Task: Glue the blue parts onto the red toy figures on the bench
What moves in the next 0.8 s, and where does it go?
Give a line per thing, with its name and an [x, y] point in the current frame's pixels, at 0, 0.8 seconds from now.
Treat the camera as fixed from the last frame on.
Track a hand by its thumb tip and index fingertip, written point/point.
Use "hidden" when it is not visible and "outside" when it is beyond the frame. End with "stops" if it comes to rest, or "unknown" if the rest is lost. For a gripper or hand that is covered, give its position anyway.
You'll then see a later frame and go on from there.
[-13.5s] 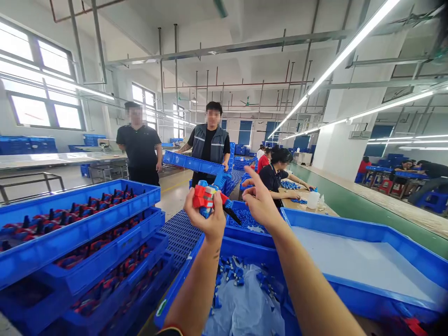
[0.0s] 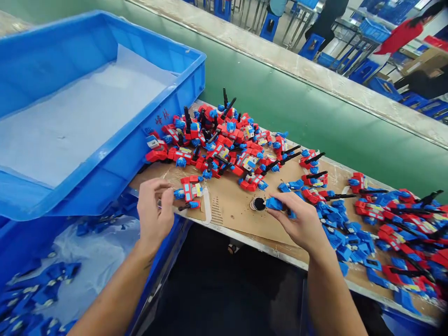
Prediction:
left hand: [171, 191]/[172, 182] [189, 197]/[177, 182]
right hand: [270, 210]/[268, 197] [263, 201]/[265, 191]

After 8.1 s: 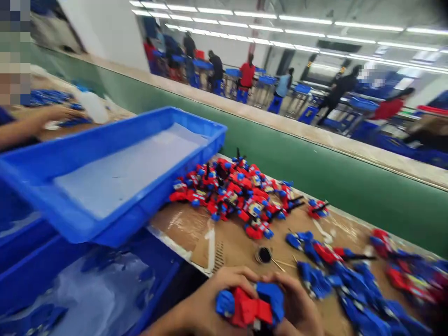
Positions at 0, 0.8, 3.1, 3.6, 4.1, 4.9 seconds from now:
red and blue toy robot figure: [244, 307] [219, 243] hidden hidden hidden hidden
left hand: outside/[264, 312] [217, 239]/[225, 226] unknown

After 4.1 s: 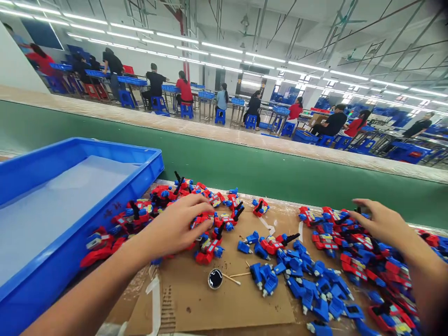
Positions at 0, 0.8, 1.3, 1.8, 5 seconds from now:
small blue plastic part: hidden hidden [329, 275] [225, 279] hidden
left hand: [213, 221]/[217, 216] [244, 198]/[243, 197] unknown
right hand: [336, 208]/[338, 203] [322, 252]/[319, 247] [325, 272]/[316, 266] [221, 285]/[216, 279] [348, 288]/[339, 276]

